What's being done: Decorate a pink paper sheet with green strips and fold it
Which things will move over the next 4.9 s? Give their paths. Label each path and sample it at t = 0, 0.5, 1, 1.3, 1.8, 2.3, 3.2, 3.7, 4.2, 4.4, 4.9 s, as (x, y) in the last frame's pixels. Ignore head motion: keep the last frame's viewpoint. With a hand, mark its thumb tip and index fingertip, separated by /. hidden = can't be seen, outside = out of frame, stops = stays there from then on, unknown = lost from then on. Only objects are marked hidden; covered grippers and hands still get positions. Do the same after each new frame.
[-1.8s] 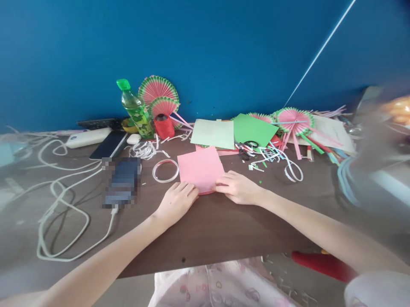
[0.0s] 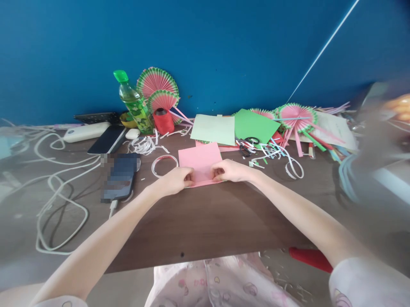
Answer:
pink paper sheet with green strips: (201, 165) (201, 165) (201, 165) (201, 164) (201, 165) (203, 164) (210, 178) (209, 177) (210, 184) stops
left hand: (193, 184)/(190, 183) (193, 184)/(188, 184) (190, 182)/(201, 185) (189, 183)/(202, 187) (187, 183)/(202, 184) (189, 184)/(193, 178) (190, 163)/(190, 167) (187, 156)/(189, 159) (191, 162)/(190, 164) stops
right hand: (215, 182)/(215, 181) (214, 181)/(214, 180) (216, 180)/(206, 185) (217, 179)/(207, 186) (224, 176)/(209, 182) (224, 182)/(215, 177) (223, 159)/(222, 162) (220, 153)/(217, 156) (218, 160)/(218, 162) (219, 160)/(219, 163) (225, 160)/(219, 163)

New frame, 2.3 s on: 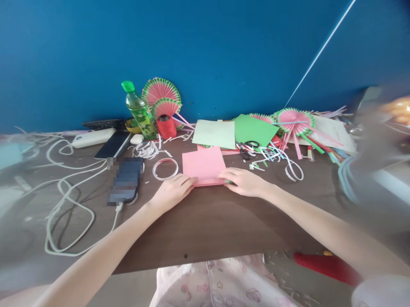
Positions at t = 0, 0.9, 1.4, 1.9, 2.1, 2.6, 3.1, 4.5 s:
pink paper sheet with green strips: (205, 167) (212, 180) (211, 179) (212, 187) stops
left hand: (192, 186)/(196, 180) (193, 166)/(193, 170) (190, 160)/(192, 162) (193, 166)/(193, 167) (191, 166)/(192, 168) (191, 166)/(192, 168) (191, 167)/(191, 169) (192, 178)/(201, 170)
right hand: (225, 184)/(217, 179) (224, 162)/(223, 165) (221, 156)/(218, 159) (219, 163)/(220, 165) (221, 163)/(220, 166) (226, 163)/(221, 166) (226, 164)/(223, 168) (227, 175)/(215, 166)

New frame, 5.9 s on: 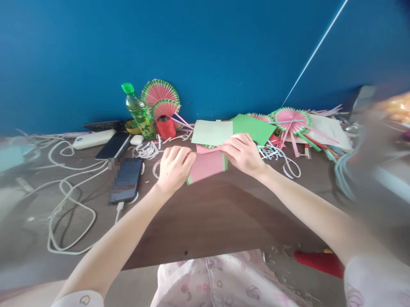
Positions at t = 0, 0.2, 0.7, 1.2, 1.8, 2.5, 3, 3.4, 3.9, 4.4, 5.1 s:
pink paper sheet with green strips: (208, 165) (205, 160) (206, 170) (205, 170) (204, 169) (205, 169) (205, 169) (205, 168) (205, 168) (205, 167) (208, 187)
left hand: (192, 158)/(194, 160) (194, 170)/(194, 173) (195, 188)/(192, 190) (196, 182)/(195, 185) (194, 183)/(194, 185) (194, 182)/(194, 182) (194, 182)/(195, 182) (193, 181)/(197, 180) (190, 184)/(203, 183) (191, 176)/(193, 178) (189, 171)/(191, 172)
right hand: (221, 152)/(220, 155) (225, 163)/(222, 166) (222, 182)/(220, 183) (219, 180)/(216, 180) (219, 178)/(217, 179) (219, 179)/(217, 179) (219, 179)/(216, 178) (219, 178)/(218, 178) (220, 176)/(219, 179) (224, 173)/(218, 175) (219, 167)/(216, 169)

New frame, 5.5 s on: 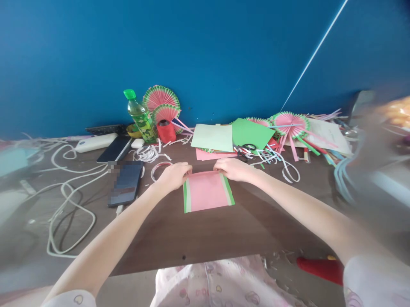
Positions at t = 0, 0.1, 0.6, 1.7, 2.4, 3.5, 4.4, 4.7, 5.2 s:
pink paper sheet with green strips: (208, 191) (208, 191) (208, 192) (207, 191) (207, 195) (202, 173) stops
left hand: (186, 174)/(189, 177) (186, 174)/(189, 178) (185, 178)/(188, 181) (188, 185)/(195, 178) (192, 179)/(194, 180) (193, 187)/(192, 190) (191, 183)/(190, 184) stops
right hand: (222, 170)/(216, 174) (223, 170)/(216, 174) (223, 171)/(220, 175) (226, 182)/(215, 176) (217, 178)/(217, 177) (215, 184)/(215, 187) (215, 180)/(216, 179) stops

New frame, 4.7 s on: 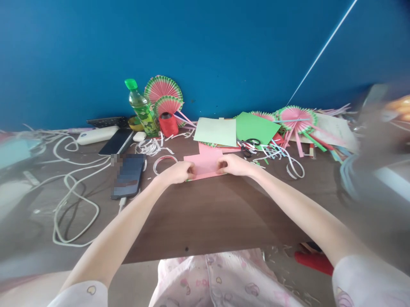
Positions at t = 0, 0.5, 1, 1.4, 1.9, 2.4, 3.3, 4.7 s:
pink paper sheet with green strips: (205, 166) (205, 167) (204, 167) (205, 167) (205, 166) (206, 165) (208, 182) (211, 184)
left hand: (193, 178)/(192, 178) (194, 178)/(192, 177) (192, 176)/(201, 175) (185, 178)/(204, 179) (185, 177)/(204, 176) (191, 177)/(194, 177) (190, 166)/(193, 167) (190, 173)/(193, 171)
right hand: (218, 174)/(220, 172) (218, 174)/(220, 172) (217, 173)/(216, 173) (219, 172)/(209, 177) (220, 173)/(212, 176) (220, 179)/(213, 175) (220, 165)/(217, 168) (223, 167)/(218, 169)

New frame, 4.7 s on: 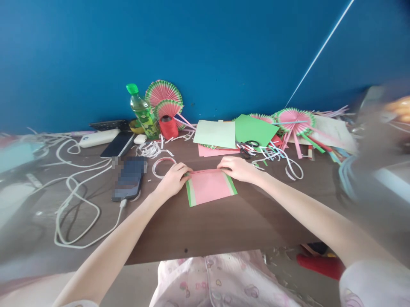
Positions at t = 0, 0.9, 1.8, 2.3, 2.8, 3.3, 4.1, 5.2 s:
pink paper sheet with green strips: (210, 186) (210, 186) (212, 187) (209, 188) (210, 187) (212, 191) (207, 175) (207, 173)
left hand: (190, 175)/(192, 173) (184, 176)/(190, 178) (182, 186)/(190, 181) (192, 190)/(200, 177) (192, 186)/(192, 179) (191, 180)/(193, 178) (192, 165)/(199, 165) (194, 180)/(193, 182)
right hand: (222, 169)/(217, 171) (224, 169)/(219, 172) (228, 174)/(222, 176) (226, 180)/(209, 173) (226, 178)/(214, 171) (221, 174)/(219, 175) (219, 161)/(212, 163) (219, 175)/(217, 177)

